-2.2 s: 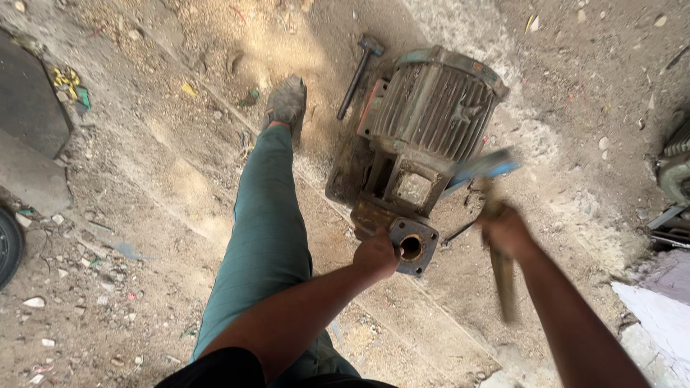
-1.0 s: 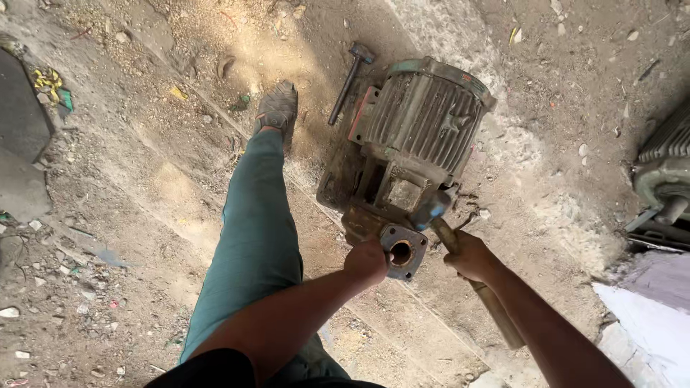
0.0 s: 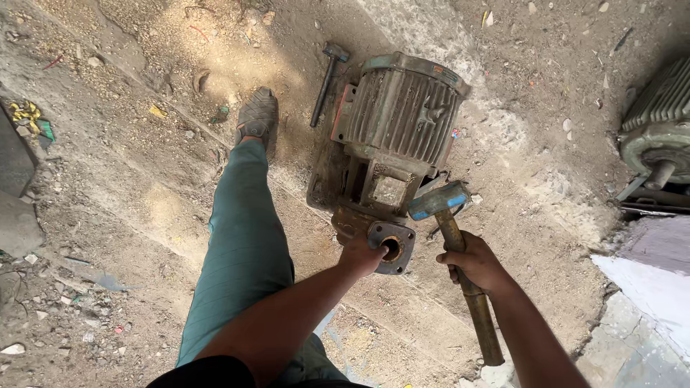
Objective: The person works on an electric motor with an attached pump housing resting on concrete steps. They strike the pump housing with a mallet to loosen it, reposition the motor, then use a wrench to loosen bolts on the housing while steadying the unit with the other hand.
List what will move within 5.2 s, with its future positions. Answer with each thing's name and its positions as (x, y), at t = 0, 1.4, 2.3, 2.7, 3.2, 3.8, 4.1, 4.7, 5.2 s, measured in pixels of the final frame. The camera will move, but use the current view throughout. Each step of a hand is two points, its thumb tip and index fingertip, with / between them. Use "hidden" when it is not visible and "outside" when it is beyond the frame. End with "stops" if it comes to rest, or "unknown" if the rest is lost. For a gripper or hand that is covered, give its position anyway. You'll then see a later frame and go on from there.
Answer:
large hammer with blue-marked head and wooden handle: (457, 250) (441, 243) (445, 232) (438, 237) (460, 211) (473, 193) (485, 175) (450, 216) (467, 193)
left hand: (387, 247)/(371, 237) (380, 250)/(370, 236) (383, 249)/(364, 234) (372, 252)/(361, 240) (381, 250)/(362, 227) (380, 253)/(363, 241) (381, 252)/(367, 245) (382, 249)/(366, 231) (367, 254)/(359, 248)
right hand: (438, 257)/(447, 253) (431, 248)/(432, 234) (447, 238)/(447, 220) (439, 235)/(435, 221) (445, 227)/(440, 208) (450, 216)/(452, 205) (467, 186)/(474, 179) (441, 227)/(438, 210) (450, 213)/(452, 201)

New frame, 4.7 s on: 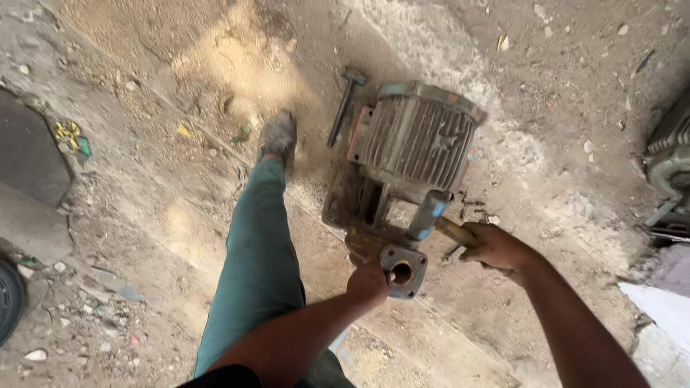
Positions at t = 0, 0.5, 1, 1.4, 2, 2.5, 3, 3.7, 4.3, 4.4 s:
large hammer with blue-marked head and wooden handle: (465, 238) (483, 215) (456, 293) (461, 272) (442, 287) (481, 265) (453, 293) (393, 194) (380, 217) (381, 196)
left hand: (395, 270)/(379, 251) (380, 274)/(372, 268) (368, 270)/(352, 253) (358, 270)/(351, 248) (362, 269)/(351, 241) (359, 266)/(344, 242) (368, 269)/(351, 252) (407, 259)/(398, 252) (410, 261)/(395, 239) (413, 260)/(401, 245)
right hand: (456, 249)/(453, 231) (466, 235)/(467, 223) (441, 290)/(447, 289) (443, 273)/(448, 265) (434, 281)/(435, 267) (453, 270)/(461, 268) (436, 288)/(441, 283) (378, 210)/(388, 185) (364, 223)/(372, 201) (366, 209)/(377, 188)

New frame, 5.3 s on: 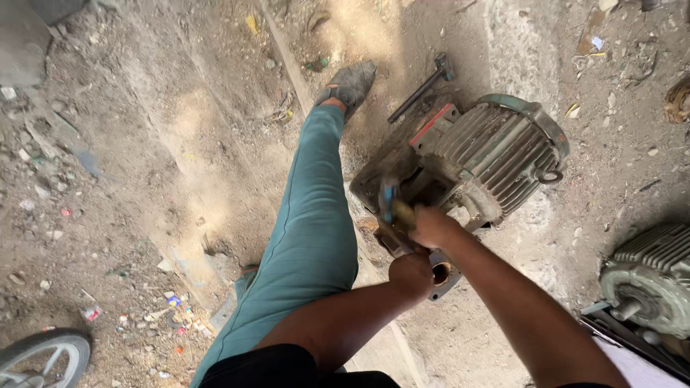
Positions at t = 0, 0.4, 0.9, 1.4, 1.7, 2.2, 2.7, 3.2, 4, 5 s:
large hammer with blue-marked head and wooden handle: (419, 224) (466, 235) (494, 267) (487, 260) (502, 246) (494, 267) (492, 257) (547, 244) (536, 235) (497, 288)
left hand: (424, 274)/(421, 260) (411, 271)/(397, 263) (391, 267)/(377, 231) (391, 266)/(379, 245) (390, 264)/(388, 241) (396, 256)/(391, 247) (401, 243)/(393, 243) (399, 247)/(390, 262) (398, 248)/(392, 264) (388, 258)/(392, 232)
right hand: (403, 231)/(412, 209) (453, 243)/(467, 219) (477, 271)/(482, 261) (470, 266)/(475, 262) (483, 256)/(489, 250) (488, 261)/(494, 258) (481, 264)/(487, 249) (515, 251)/(523, 247) (522, 232)/(537, 228) (486, 292)/(492, 279)

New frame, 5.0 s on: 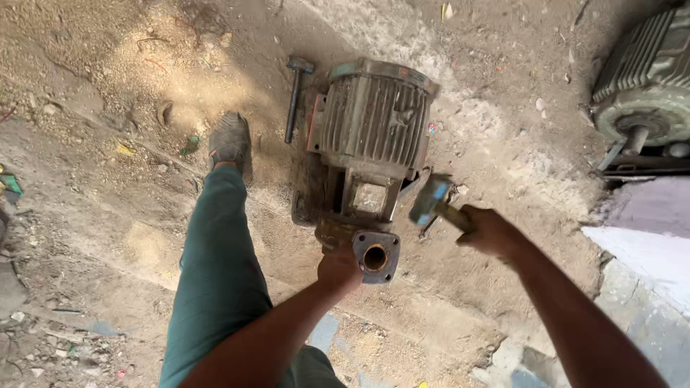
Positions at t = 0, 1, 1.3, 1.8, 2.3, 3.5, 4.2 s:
large hammer with blue-marked head and wooden handle: (465, 223) (433, 161) (452, 163) (443, 174) (411, 220) (461, 245) (394, 326)
left hand: (357, 259)/(350, 234) (366, 254)/(367, 255) (362, 237)/(371, 258) (361, 239)/(363, 260) (368, 250)/(363, 237) (366, 259)/(357, 248) (332, 266)/(318, 253)
right hand: (456, 234)/(457, 218) (414, 180)/(420, 164) (435, 186)/(443, 169) (428, 182)/(437, 165) (413, 226)/(410, 207) (439, 244)/(449, 236) (378, 321)/(383, 323)

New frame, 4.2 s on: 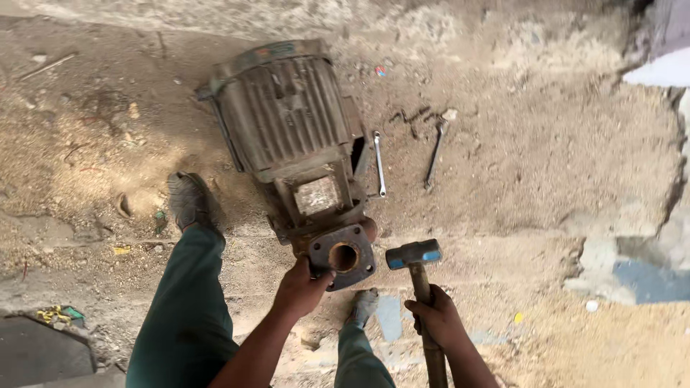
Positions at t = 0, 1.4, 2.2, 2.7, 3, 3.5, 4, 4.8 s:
large hammer with blue-marked head and wooden handle: (425, 301) (455, 169) (452, 239) (411, 332) (421, 270) (393, 180) stops
left hand: (333, 272)/(318, 264) (339, 261)/(317, 250) (333, 262)/(311, 249) (322, 263)/(305, 250) (322, 265)/(311, 259) (313, 239)/(299, 232) (296, 216)/(280, 218) (276, 205)/(264, 213)
right hand: (409, 301)/(417, 299) (434, 187)/(438, 174) (435, 237)/(445, 233) (391, 333)/(397, 337) (401, 264)/(410, 256) (393, 274)/(395, 263) outside (343, 197)/(346, 162)

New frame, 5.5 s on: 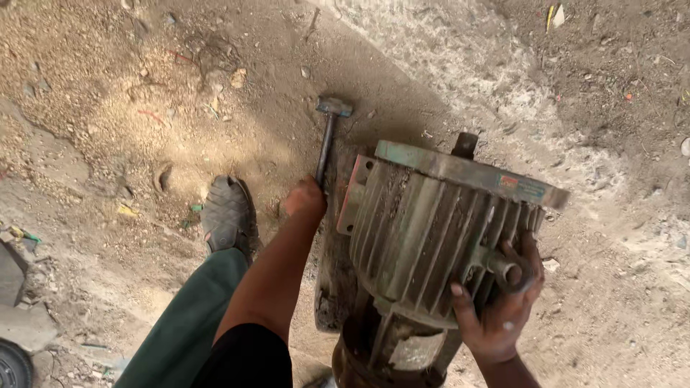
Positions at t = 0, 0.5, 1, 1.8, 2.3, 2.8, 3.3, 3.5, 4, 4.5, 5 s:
small hammer with dark metal handle: (327, 140) (327, 136) outside outside (509, 381) (503, 356) (442, 330) (409, 324) (416, 314) (440, 318) (369, 327)
left hand: (319, 185)/(309, 180) (334, 160)/(325, 168) outside outside/(371, 360) outside/(393, 379) outside/(388, 371) outside/(372, 365) outside/(389, 376) outside/(404, 378) outside/(409, 372) outside/(410, 377)
right hand: (456, 280)/(509, 248) (446, 276)/(492, 247) (418, 347)/(409, 285) (474, 386)/outside (487, 335)/(488, 343) (474, 325)/(479, 337) (447, 327)/(446, 293) (417, 317)/(398, 271) (419, 317)/(404, 264) (430, 313)/(425, 261) (390, 328)/(371, 290)

